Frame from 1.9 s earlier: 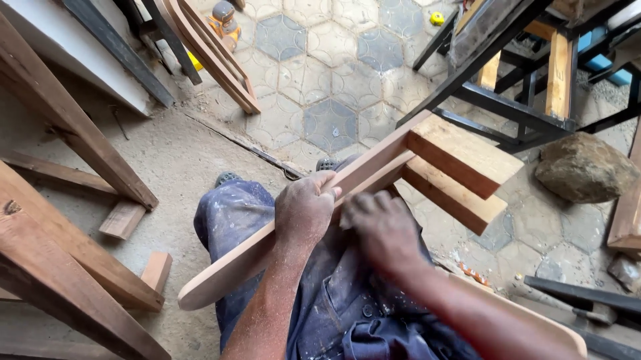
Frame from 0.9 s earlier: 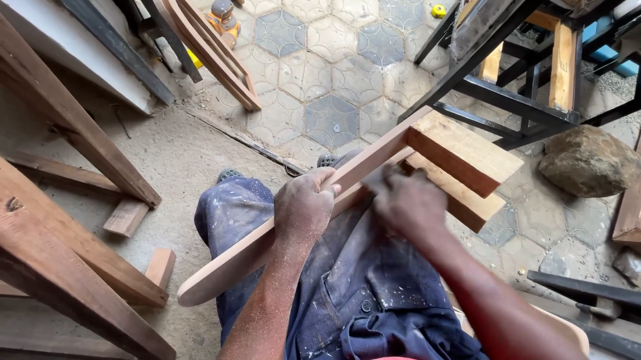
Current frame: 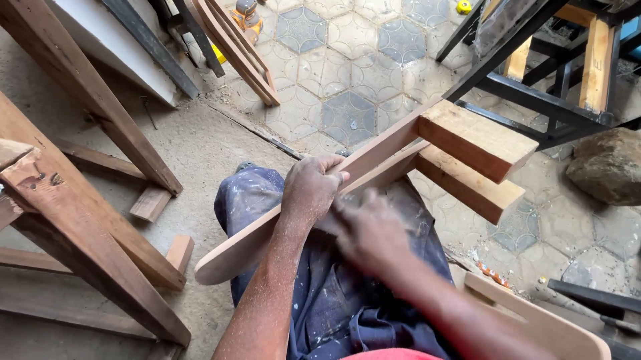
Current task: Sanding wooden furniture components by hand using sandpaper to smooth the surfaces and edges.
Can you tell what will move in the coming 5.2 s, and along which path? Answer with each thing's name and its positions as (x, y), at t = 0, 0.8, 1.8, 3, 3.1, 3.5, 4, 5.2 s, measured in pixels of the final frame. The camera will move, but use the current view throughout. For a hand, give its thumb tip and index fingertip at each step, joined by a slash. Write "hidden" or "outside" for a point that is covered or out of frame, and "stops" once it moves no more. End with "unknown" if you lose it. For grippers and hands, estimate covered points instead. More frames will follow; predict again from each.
slotted wooden piece with two block legs: (373, 164) (369, 167) (349, 174) (345, 178) stops
folded piece of sandpaper: (335, 216) (369, 189) (352, 212) (403, 174) (396, 190) (346, 212) (336, 225) (354, 212)
left hand: (341, 178)/(346, 167) (341, 181)/(344, 168) (304, 193)/(288, 207) (300, 193)/(283, 211) (302, 191)/(286, 209) (306, 196)/(292, 203) (309, 201)/(295, 214) (307, 201)/(292, 213)
right hand: (337, 231)/(334, 204) (377, 201)/(373, 187) (342, 196)/(353, 200) (404, 187)/(400, 176) (394, 179)/(397, 179) (349, 189)/(353, 201) (334, 212)/(341, 220) (352, 195)/(360, 202)

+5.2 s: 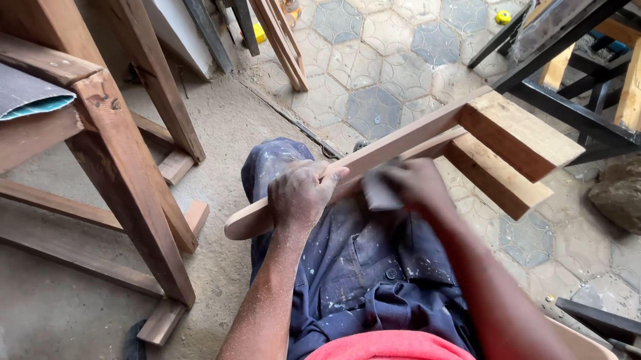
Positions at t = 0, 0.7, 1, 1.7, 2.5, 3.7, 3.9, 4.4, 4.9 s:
slotted wooden piece with two block legs: (385, 157) (384, 154) (399, 161) (402, 154) (398, 152) (402, 149) (399, 150) (405, 148) (402, 151)
folded piece of sandpaper: (383, 190) (363, 193) (389, 193) (383, 190) (407, 169) (378, 187) (411, 169) (385, 182) (416, 166)
left hand: (341, 171)/(324, 181) (343, 171)/(332, 180) (367, 181)/(357, 179) (361, 170)/(349, 175) (353, 165)/(345, 168) (356, 161)/(346, 172) (354, 160)/(345, 173) (359, 160)/(346, 169) (355, 172)/(345, 167)
right hand: (384, 172)/(389, 182) (365, 175)/(367, 181) (391, 175)/(394, 179) (383, 194)/(394, 172) (415, 156)/(408, 158) (388, 203)/(392, 178) (427, 167)/(416, 158) (395, 163)/(392, 172) (423, 183)/(433, 156)

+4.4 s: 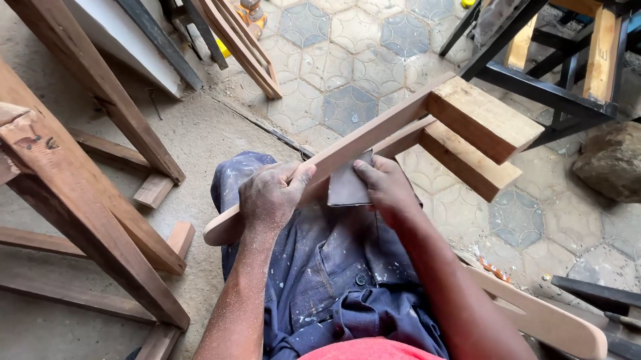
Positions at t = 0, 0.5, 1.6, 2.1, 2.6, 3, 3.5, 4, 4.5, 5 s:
slotted wooden piece with two block legs: (356, 148) (354, 152) (352, 152) (360, 178) (356, 191) (353, 157) (318, 168) (328, 170) stops
folded piece of sandpaper: (350, 183) (382, 162) (337, 193) (402, 167) (416, 183) (447, 171) (402, 154) (358, 183) (356, 187) (386, 181)
left hand: (310, 168)/(301, 177) (310, 179)/(301, 176) (305, 165)/(307, 175) (351, 195)/(348, 187) (358, 179)/(337, 179) (345, 153)/(328, 155) (307, 165)/(295, 174) (302, 175)/(313, 176) stops
right hand: (356, 163)/(356, 171) (390, 178)/(396, 149) (343, 170)/(342, 178) (419, 152)/(418, 157) (429, 172)/(426, 175) (457, 167)/(464, 161) (413, 167)/(405, 151) (374, 201)/(351, 172) (385, 193)/(348, 173) (394, 178)/(391, 173)

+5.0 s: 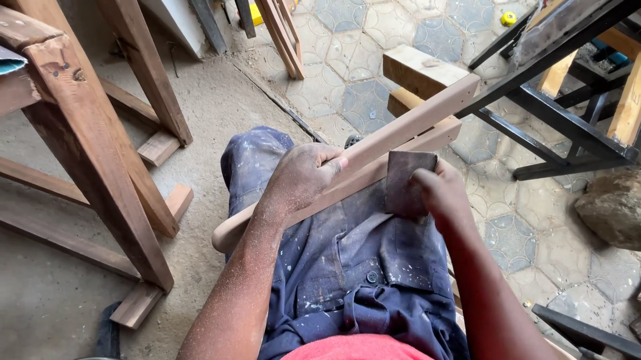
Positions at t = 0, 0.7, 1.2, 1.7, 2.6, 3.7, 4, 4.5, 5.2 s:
slotted wooden piece with two block legs: (361, 163) (367, 165) (370, 170) (370, 164) (365, 164) (348, 163) (354, 163) (365, 162) (380, 154)
folded piece of sandpaper: (409, 182) (397, 183) (384, 201) (372, 203) (376, 193) (361, 186) (386, 178) (360, 198) (355, 200)
left hand: (335, 161)/(347, 159) (344, 171)/(356, 167) (355, 160)/(353, 169) (347, 171)/(346, 170) (340, 169)/(346, 160) (326, 159)/(331, 155) (351, 159)/(351, 157) (364, 114)/(360, 126) (380, 158)/(382, 143)
right hand: (418, 180)/(416, 175) (382, 163)/(396, 168) (373, 180)/(384, 187) (359, 196)/(373, 203) (365, 187)/(373, 184) (345, 182)/(359, 185) (375, 171)/(389, 174) (353, 181)/(368, 177) (350, 191)/(361, 184)

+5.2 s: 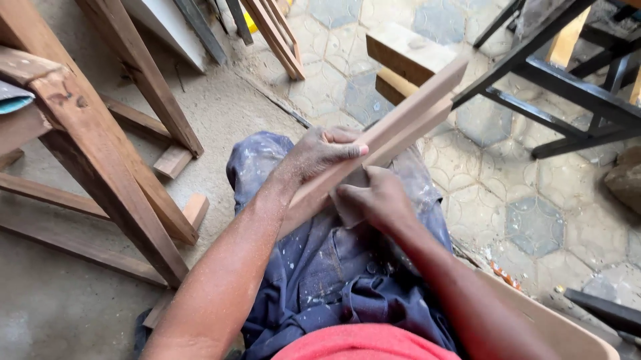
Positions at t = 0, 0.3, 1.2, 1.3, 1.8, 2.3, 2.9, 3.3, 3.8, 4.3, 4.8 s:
slotted wooden piece with two block legs: (367, 150) (367, 147) (370, 147) (369, 146) (367, 151) (368, 147) (367, 149) (367, 146) (352, 150) stops
folded piece of sandpaper: (351, 198) (364, 191) (380, 173) (348, 196) (397, 161) (372, 178) (378, 173) (409, 147) (464, 120) (426, 122) (421, 142)
left hand: (367, 155)/(368, 139) (366, 155)/(369, 141) (367, 155)/(369, 142) (368, 154)/(369, 140) (365, 158)/(367, 142) (364, 156)/(366, 141) (362, 161)/(366, 145) (361, 158)/(364, 142) (349, 149)/(354, 140) (354, 159)/(338, 153) (338, 163)/(334, 157)
right hand: (343, 190)/(356, 182) (358, 174)/(373, 169) (365, 166)/(379, 167) (336, 187)/(344, 184) (383, 159)/(390, 161) (361, 169)/(364, 153) (367, 164)/(379, 167) (408, 128)/(415, 132) (452, 121)/(460, 125) (444, 134)/(426, 110) (417, 151)/(426, 123)

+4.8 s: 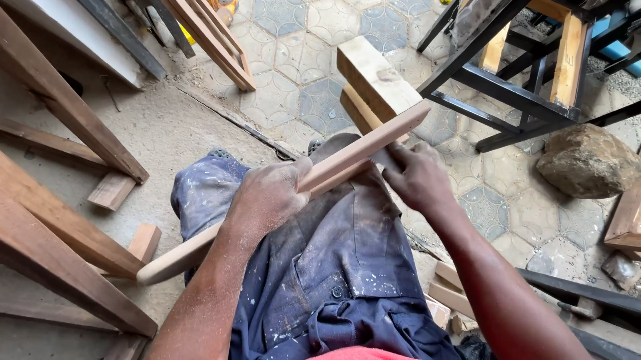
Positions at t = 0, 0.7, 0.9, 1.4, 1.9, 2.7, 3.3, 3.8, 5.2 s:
slotted wooden piece with two block legs: (320, 178) (320, 176) (322, 175) (320, 175) (322, 173) (329, 164) (332, 160) (330, 161) (341, 160)
folded piece of sandpaper: (386, 160) (371, 169) (372, 169) (361, 175) (427, 161) (391, 172) (404, 155) (401, 156) (419, 157)
left hand: (302, 193)/(298, 185) (309, 195)/(293, 194) (308, 194)/(295, 190) (307, 195)/(294, 185) (310, 181)/(306, 180) (327, 174)/(321, 173) (327, 171)/(323, 174) (327, 170)/(319, 172) (354, 156)/(327, 173)
right hand: (382, 170)/(389, 140) (369, 182)/(371, 155) (364, 180)/(371, 153) (358, 186)/(361, 163) (430, 154)/(432, 144) (381, 146)/(395, 153) (405, 127)/(412, 134) (407, 130)/(418, 139) (416, 128)/(425, 136)

